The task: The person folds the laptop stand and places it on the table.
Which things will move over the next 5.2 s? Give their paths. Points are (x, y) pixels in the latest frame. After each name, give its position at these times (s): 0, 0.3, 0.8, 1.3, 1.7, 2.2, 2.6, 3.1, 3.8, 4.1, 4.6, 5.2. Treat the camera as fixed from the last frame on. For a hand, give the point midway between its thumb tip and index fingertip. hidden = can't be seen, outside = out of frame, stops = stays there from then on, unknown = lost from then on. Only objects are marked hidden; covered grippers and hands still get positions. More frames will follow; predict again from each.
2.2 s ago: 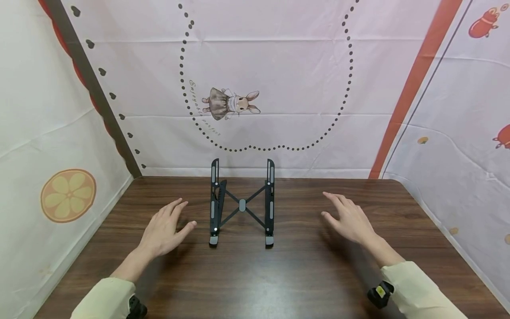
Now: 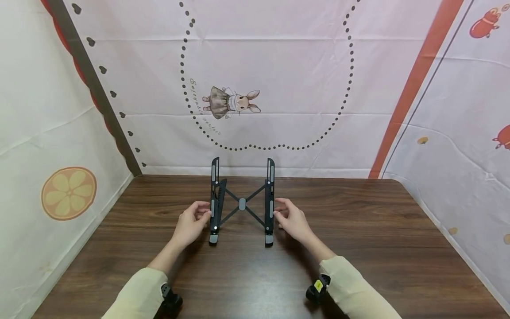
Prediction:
black folding laptop stand: (242, 204) (243, 204) (242, 203) (248, 204) (257, 203) (264, 202) (269, 202) (268, 203) (269, 202) (268, 201) (268, 199) (266, 197)
left hand: (207, 210) (208, 210) (209, 210) (215, 211) (224, 211) (232, 211) (235, 211) (235, 211) (237, 211) (237, 210) (240, 211) (244, 211)
right hand: (272, 207) (269, 208) (269, 209) (274, 209) (283, 209) (291, 210) (295, 211) (295, 211) (294, 211) (293, 211) (288, 211) (283, 211)

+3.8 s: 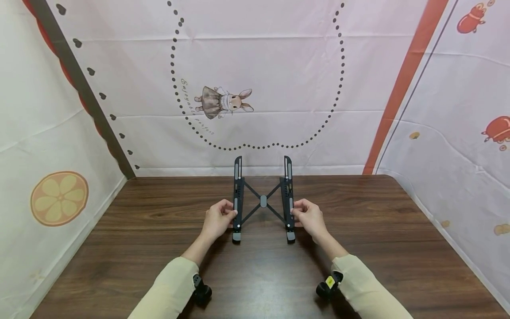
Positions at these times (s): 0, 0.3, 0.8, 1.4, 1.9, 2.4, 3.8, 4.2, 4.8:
left hand: (232, 211) (232, 211) (235, 211) (239, 212) (241, 212) (243, 212) (253, 213) stops
right hand: (289, 209) (288, 209) (283, 210) (278, 210) (274, 211) (271, 211) stops

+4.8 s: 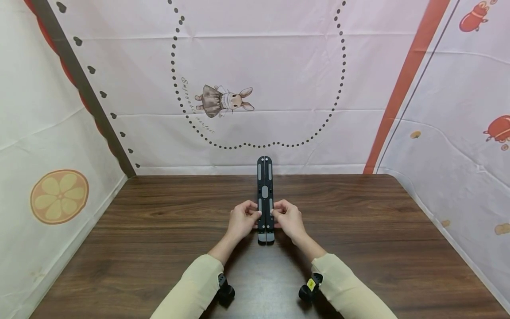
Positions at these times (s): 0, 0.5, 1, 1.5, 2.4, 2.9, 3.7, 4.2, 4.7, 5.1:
left hand: (256, 211) (257, 212) (257, 212) (258, 216) (263, 232) (264, 231) (256, 230) (252, 229) (247, 228) (242, 225)

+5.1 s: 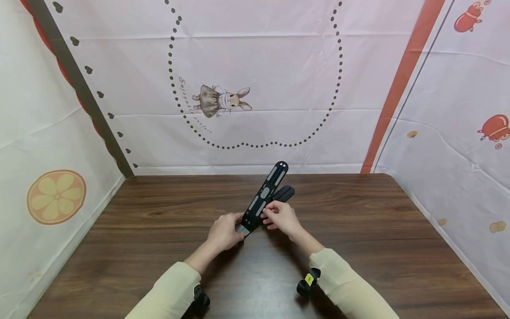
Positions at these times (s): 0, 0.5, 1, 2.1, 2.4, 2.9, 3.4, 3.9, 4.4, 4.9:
left hand: (240, 224) (234, 221) (231, 218) (225, 213) (223, 211) (221, 213) (221, 214) (220, 210) (219, 206) (218, 202)
right hand: (261, 212) (267, 206) (279, 192) (282, 177) (281, 179) (282, 179) (281, 179) (279, 181) (277, 184) (274, 186)

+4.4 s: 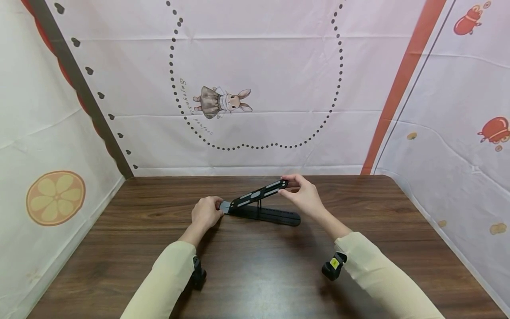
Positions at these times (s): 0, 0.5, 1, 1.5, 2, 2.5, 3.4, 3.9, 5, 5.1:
left hand: (219, 207) (218, 203) (219, 203) (231, 203) (234, 202) (234, 200) (236, 195) stops
right hand: (277, 185) (275, 187) (274, 186) (274, 186) (275, 186) (274, 185) (278, 186) (279, 207) (286, 222) (287, 222)

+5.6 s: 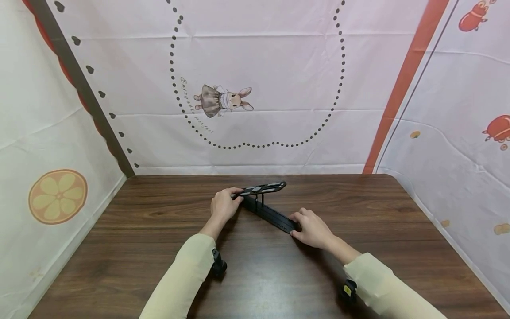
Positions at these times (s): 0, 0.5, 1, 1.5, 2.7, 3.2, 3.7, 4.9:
left hand: (239, 193) (243, 192) (246, 191) (249, 191) (250, 191) (253, 189) (254, 188) (249, 198)
right hand: (287, 227) (286, 233) (284, 238) (281, 243) (275, 244) (268, 243) (265, 243) (269, 225)

